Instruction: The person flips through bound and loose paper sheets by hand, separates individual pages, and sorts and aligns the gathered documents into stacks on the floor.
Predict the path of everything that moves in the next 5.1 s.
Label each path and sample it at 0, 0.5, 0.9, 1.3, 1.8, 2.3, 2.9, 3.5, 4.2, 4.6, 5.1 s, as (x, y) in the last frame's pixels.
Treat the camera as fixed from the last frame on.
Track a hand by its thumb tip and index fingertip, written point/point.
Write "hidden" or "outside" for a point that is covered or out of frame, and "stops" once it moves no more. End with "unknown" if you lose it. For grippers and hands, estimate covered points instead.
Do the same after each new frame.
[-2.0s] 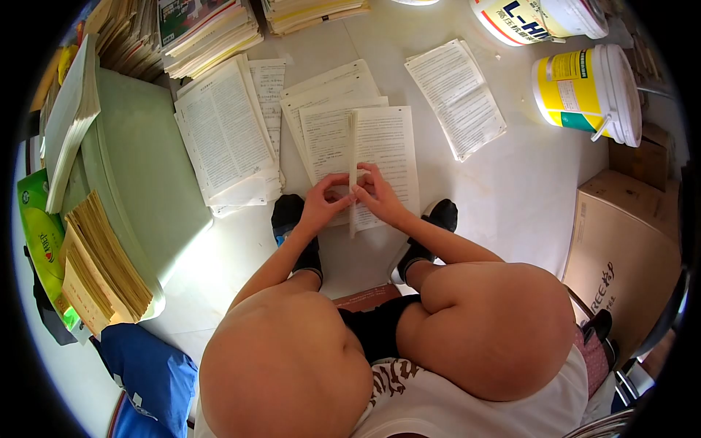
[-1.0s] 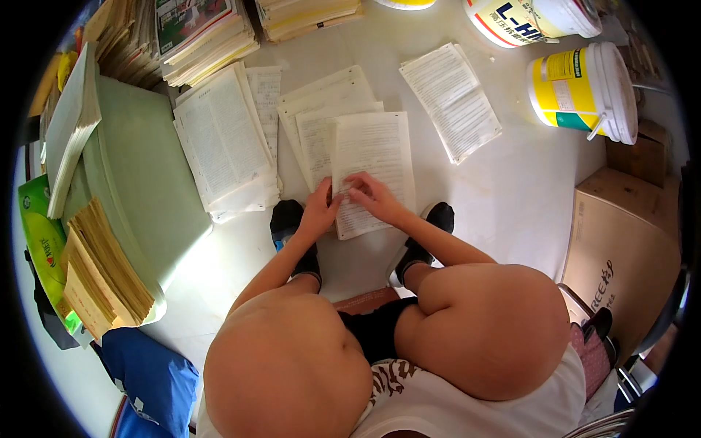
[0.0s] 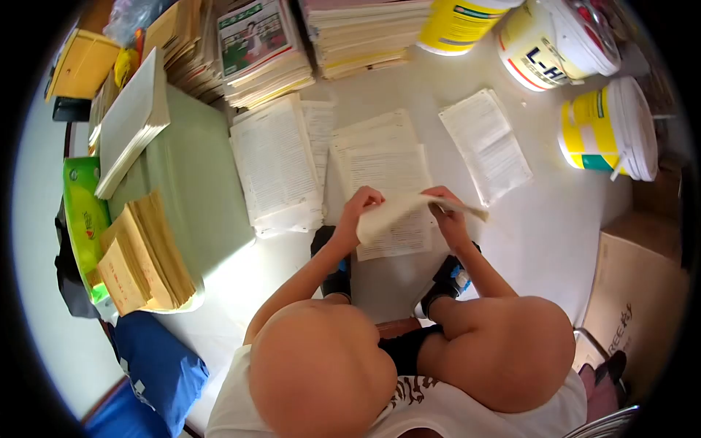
thin set of printed pages: (414, 210) (499, 146) (485, 143) hidden hidden hidden hidden hidden hidden hidden hidden
stack of printed pages: (485, 146) (485, 146) (485, 146) (475, 145) (473, 155) (474, 157) (508, 137) (508, 149) (517, 161) (486, 155) (342, 160)
left hand: (381, 208)/(375, 207) (491, 172)/(482, 171) (471, 173)/(455, 177) (474, 154)/(465, 157) (454, 173)/(440, 157) (456, 167)/(438, 153) (485, 133)/(485, 114) (475, 140)/(481, 124) (482, 160)/(479, 141) (452, 181)/(448, 155) (308, 218)/(311, 204)
right hand: (427, 203)/(424, 196) (534, 140)/(542, 132) (512, 147)/(522, 138) (495, 161)/(516, 153) (493, 165)/(514, 157) (499, 171)/(502, 160) (524, 165)/(524, 156) (522, 168)/(526, 158) (513, 174)/(521, 164) (494, 173)/(497, 160) (381, 167)/(377, 157)

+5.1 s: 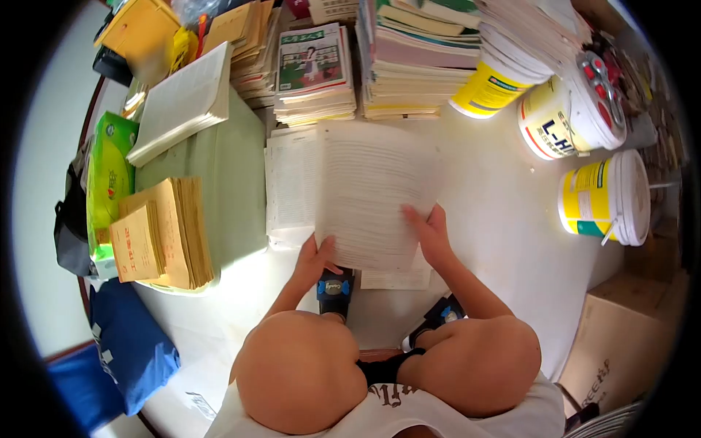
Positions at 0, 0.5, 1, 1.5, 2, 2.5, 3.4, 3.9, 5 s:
stack of printed pages: (375, 195) (301, 90) (306, 93) (305, 115) (305, 115) hidden hidden hidden hidden
stack of yellowed worksheets: (394, 278) (394, 278) (394, 278) (372, 224) (382, 222) (383, 223) (387, 225) (389, 218) (396, 220)
left hand: (333, 238)/(336, 227) (274, 130)/(279, 127) (288, 119)/(289, 117) (353, 231)/(348, 226) (367, 224)/(367, 219) (382, 228)/(377, 221) (375, 232)/(377, 223) (371, 225)/(373, 224) (369, 231)/(366, 217)
right hand: (407, 207)/(404, 198) (356, 128)/(354, 119) (354, 138)/(365, 140) (359, 234)/(379, 202) (380, 222)/(392, 206) (387, 217)/(391, 202) (382, 218)/(394, 208) (416, 204)/(423, 191) (447, 233)/(449, 218)

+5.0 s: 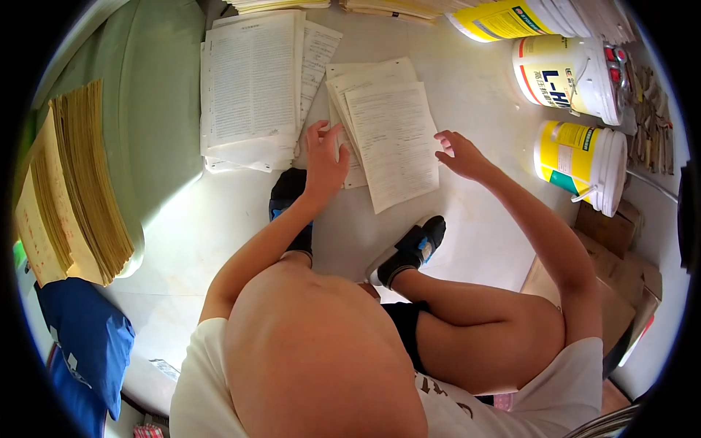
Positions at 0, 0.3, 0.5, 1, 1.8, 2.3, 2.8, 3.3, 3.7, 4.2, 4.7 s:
stack of yellowed worksheets: (387, 134) (387, 133) (387, 134) (389, 135) (426, 118) (425, 135) (422, 120) (375, 128) stops
left hand: (343, 145)/(339, 126) (355, 146)/(333, 122) (365, 135)/(346, 116) (375, 137)/(364, 120) (399, 129)/(381, 103) (392, 146)/(381, 126) (383, 136)/(377, 117) (352, 135)/(346, 133) (339, 140)/(340, 136) (343, 139)/(345, 135) (345, 142)/(347, 138)
right hand: (437, 155)/(437, 138) (427, 140)/(436, 120) (421, 142)/(432, 123) (420, 147)/(428, 135) (453, 135)/(458, 107) (445, 142)/(444, 127) (436, 132)/(432, 119) (411, 143)/(413, 127) (340, 146)/(353, 129) (349, 155)/(356, 137) (351, 154)/(358, 143)

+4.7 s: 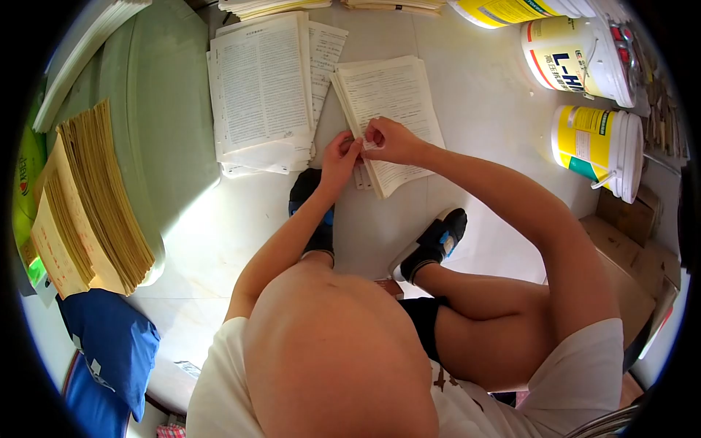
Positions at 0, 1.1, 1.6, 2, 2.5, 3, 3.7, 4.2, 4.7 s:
printed paper sheet: (390, 120) (423, 103) (511, 88) (473, 91) (470, 97) (470, 97) (470, 97) hidden hidden
printed paper sheet: hidden hidden (394, 122) (394, 122) (395, 119) (395, 116) (507, 59) (468, 91) (454, 88)
right hand: (366, 151)/(373, 139) (430, 92)/(433, 85) (507, 100)/(502, 81) (455, 134)/(462, 115) (379, 158)/(386, 126) (386, 128)/(391, 119) (532, 42)/(524, 26) (457, 145)/(464, 113) (381, 151)/(384, 118)

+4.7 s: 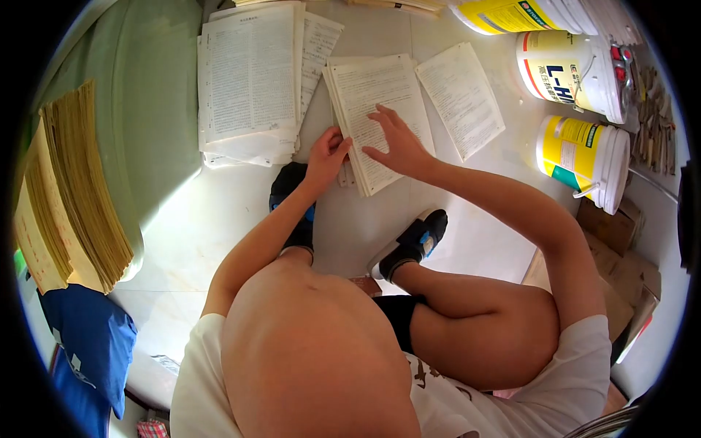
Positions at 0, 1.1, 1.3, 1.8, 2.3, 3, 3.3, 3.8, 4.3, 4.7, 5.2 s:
printed paper sheet: (381, 120) (388, 108) (418, 101) (506, 60) (460, 96) stops
right hand: (368, 149)/(373, 116) (383, 121)/(387, 107) (417, 93)/(417, 77) (519, 71)/(516, 61) (431, 127)/(441, 106) (359, 156)/(365, 115) (364, 153)/(367, 116) (367, 155)/(368, 122) (368, 155)/(369, 126) (365, 154)/(367, 125) (386, 120)/(391, 114)

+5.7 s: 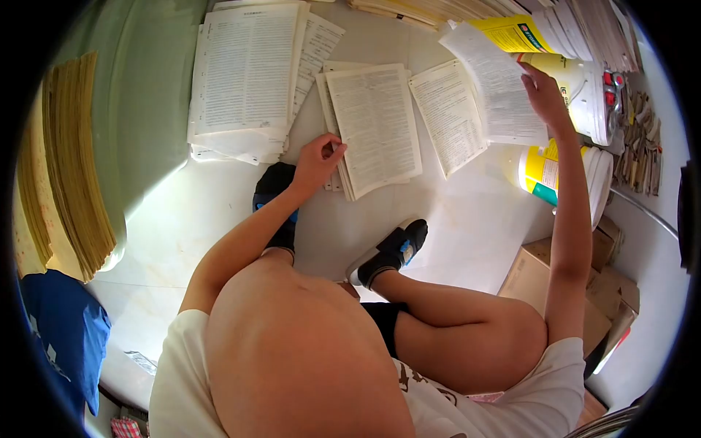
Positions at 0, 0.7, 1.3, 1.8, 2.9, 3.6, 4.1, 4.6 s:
printed paper sheet: (501, 88) (447, 113) stops
printed paper sheet: (373, 128) (373, 128) (374, 125) (375, 126) (374, 126) (375, 125) (397, 114) (527, 105)
right hand: (524, 78)/(518, 57) (401, 136)/(403, 119) (352, 161)/(361, 129) (356, 164)/(362, 136) (355, 161)/(361, 135) (357, 158)/(361, 135) (395, 105)/(401, 99) (546, 123)/(548, 113)

